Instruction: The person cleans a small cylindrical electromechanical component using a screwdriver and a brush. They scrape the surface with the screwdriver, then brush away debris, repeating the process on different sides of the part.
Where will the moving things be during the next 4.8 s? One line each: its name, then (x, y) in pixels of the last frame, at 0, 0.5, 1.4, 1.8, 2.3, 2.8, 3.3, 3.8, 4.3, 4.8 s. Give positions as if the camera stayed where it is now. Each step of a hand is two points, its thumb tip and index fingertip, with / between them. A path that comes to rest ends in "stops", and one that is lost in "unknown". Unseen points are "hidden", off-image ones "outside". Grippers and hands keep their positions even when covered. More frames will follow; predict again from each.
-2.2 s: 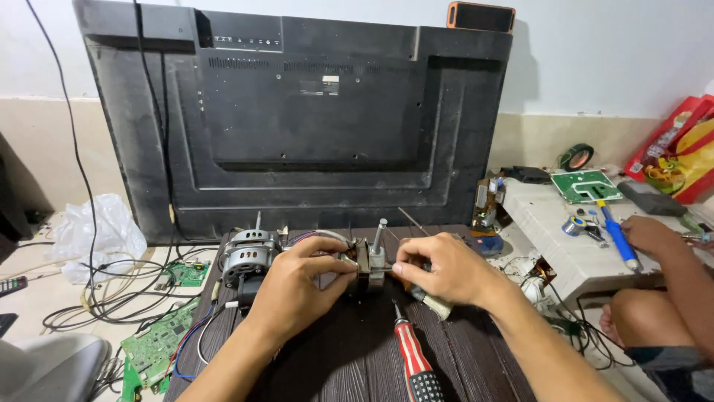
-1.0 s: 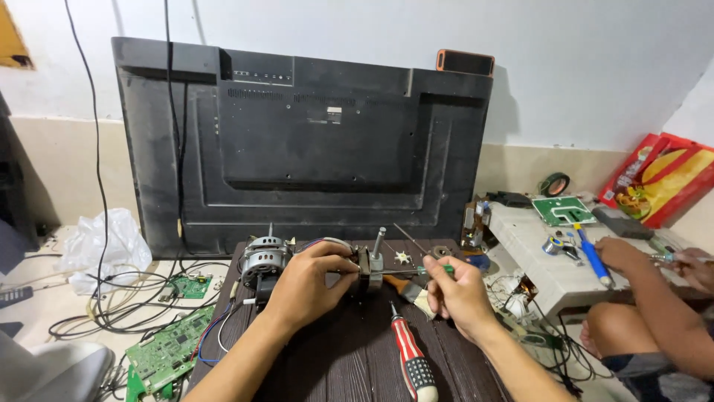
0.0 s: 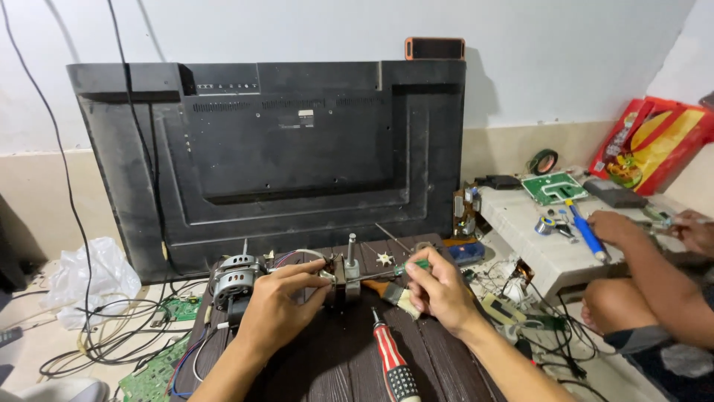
green-handled screwdriver: (400, 270) (400, 269) (401, 272) (401, 273) (402, 276) (400, 278) (402, 276) (399, 280) stops
right hand: (408, 268)/(410, 274) (410, 271)/(407, 271) (411, 272)/(404, 270) (410, 275)/(408, 271) (408, 271)/(412, 284) (408, 267)/(419, 287) (410, 275)/(412, 282) (406, 279)/(411, 287) (401, 287)/(407, 302) (401, 283)/(402, 288)

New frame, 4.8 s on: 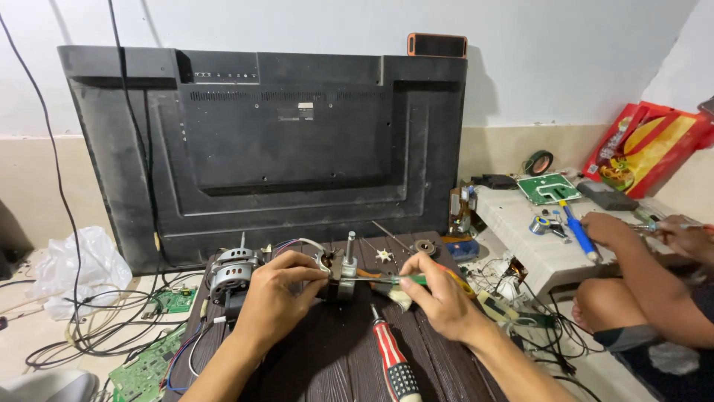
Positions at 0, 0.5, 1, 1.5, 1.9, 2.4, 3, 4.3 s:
green-handled screwdriver: (397, 280) (393, 291) (385, 290) (383, 291) (370, 294) (365, 288) (362, 284) (351, 289)
left hand: (326, 281)/(328, 277) (324, 278)/(326, 275) (321, 276)/(324, 272) (323, 275)/(326, 272) (322, 274)/(327, 272) (324, 275)/(327, 271) (353, 301)/(318, 240) (353, 295)/(326, 247)
right hand: (403, 280)/(403, 285) (391, 294)/(399, 311) (386, 298)/(393, 295) (385, 297)/(385, 292) (379, 299)/(378, 313) (370, 283)/(378, 305) (367, 288)/(373, 289) (356, 287)/(377, 317)

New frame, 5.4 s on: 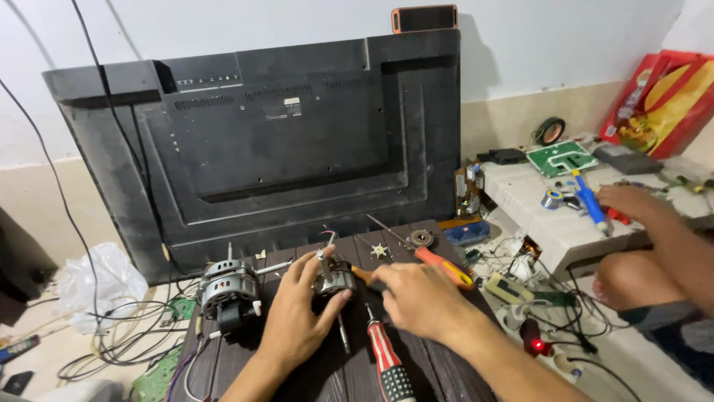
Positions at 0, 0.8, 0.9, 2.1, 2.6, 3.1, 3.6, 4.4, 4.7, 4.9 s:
small metal fan motor with shaft and side pin: (332, 279) (326, 289) (327, 289) (326, 291) (329, 295) (330, 301) (326, 289) (338, 287) stops
small metal bolt: hidden hidden hidden hidden hidden hidden (366, 299) (348, 292) stops
left hand: (348, 293)/(333, 246) (341, 298)/(328, 263) (342, 299)/(328, 264) (355, 306)/(312, 284) (362, 331)/(317, 275) (342, 328)/(317, 274) (341, 321)/(323, 262) (347, 299)/(341, 287) (340, 296)/(335, 291) (341, 296)/(333, 291)
right hand: (387, 293)/(371, 281) (374, 299)/(387, 304) (372, 300)/(386, 304) outside unknown

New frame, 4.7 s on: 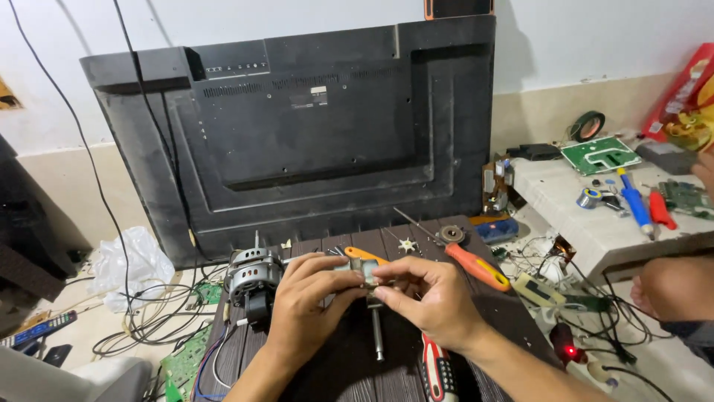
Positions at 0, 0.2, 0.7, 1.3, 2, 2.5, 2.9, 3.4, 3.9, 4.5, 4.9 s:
left hand: (364, 289)/(359, 284) (365, 289)/(357, 284) (363, 290)/(355, 289) (365, 291)/(362, 284) (366, 299)/(360, 281) (362, 294)/(356, 293) (352, 288)/(347, 298) (349, 288)/(344, 285) (345, 291)/(352, 285) (347, 294)/(356, 295) (352, 301)/(361, 295)
right hand: (375, 295)/(371, 277) (378, 284)/(374, 288) (375, 294)/(373, 287) (377, 290)/(375, 286) (376, 297)/(374, 291) (372, 297)/(370, 292) (367, 303)/(365, 300) (381, 293)/(380, 290) (377, 301)/(374, 295) stops

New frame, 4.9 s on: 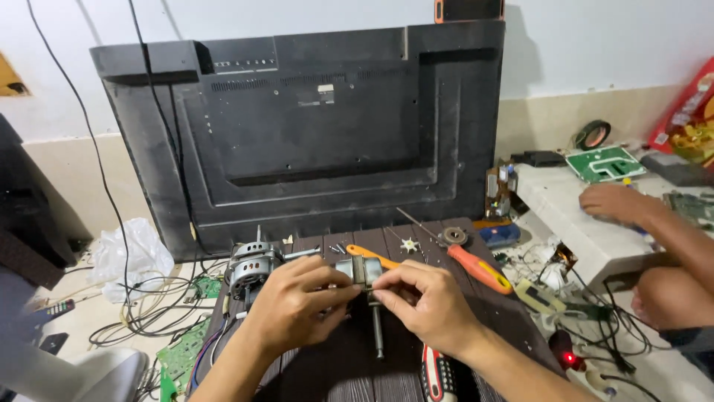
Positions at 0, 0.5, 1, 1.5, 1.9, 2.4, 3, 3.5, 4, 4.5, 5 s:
green-handled screwdriver: hidden hidden hidden hidden hidden hidden hidden (451, 335) (451, 335) (477, 325) (426, 270)
right hand: (376, 293)/(375, 289) (374, 294)/(373, 289) (374, 294)/(374, 289) (376, 291)/(375, 288) (377, 289)/(375, 287) (375, 289)/(375, 285) (373, 289)/(375, 286) (410, 264)/(409, 266) (428, 284)/(430, 281) (490, 337)/(502, 318) (442, 262)/(440, 271)

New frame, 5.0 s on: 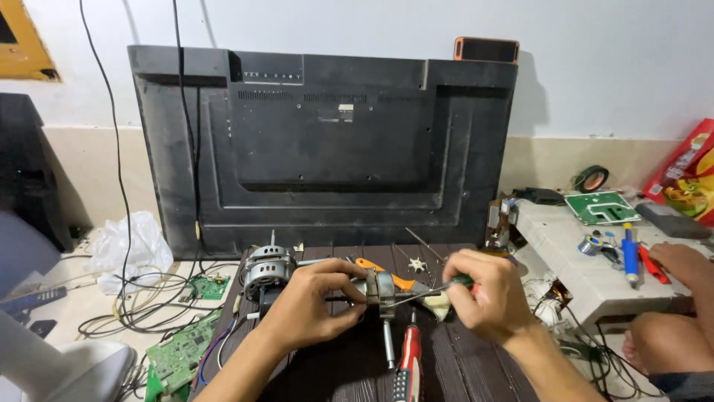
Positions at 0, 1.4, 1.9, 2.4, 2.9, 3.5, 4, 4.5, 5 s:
right hand: (455, 283)/(452, 291) (446, 299)/(443, 288) (443, 280)/(442, 291) (441, 282)/(445, 293) (444, 292)/(450, 296) (439, 296)/(443, 298) (443, 292)/(446, 291) (439, 278)/(451, 301) (441, 284)/(446, 289)

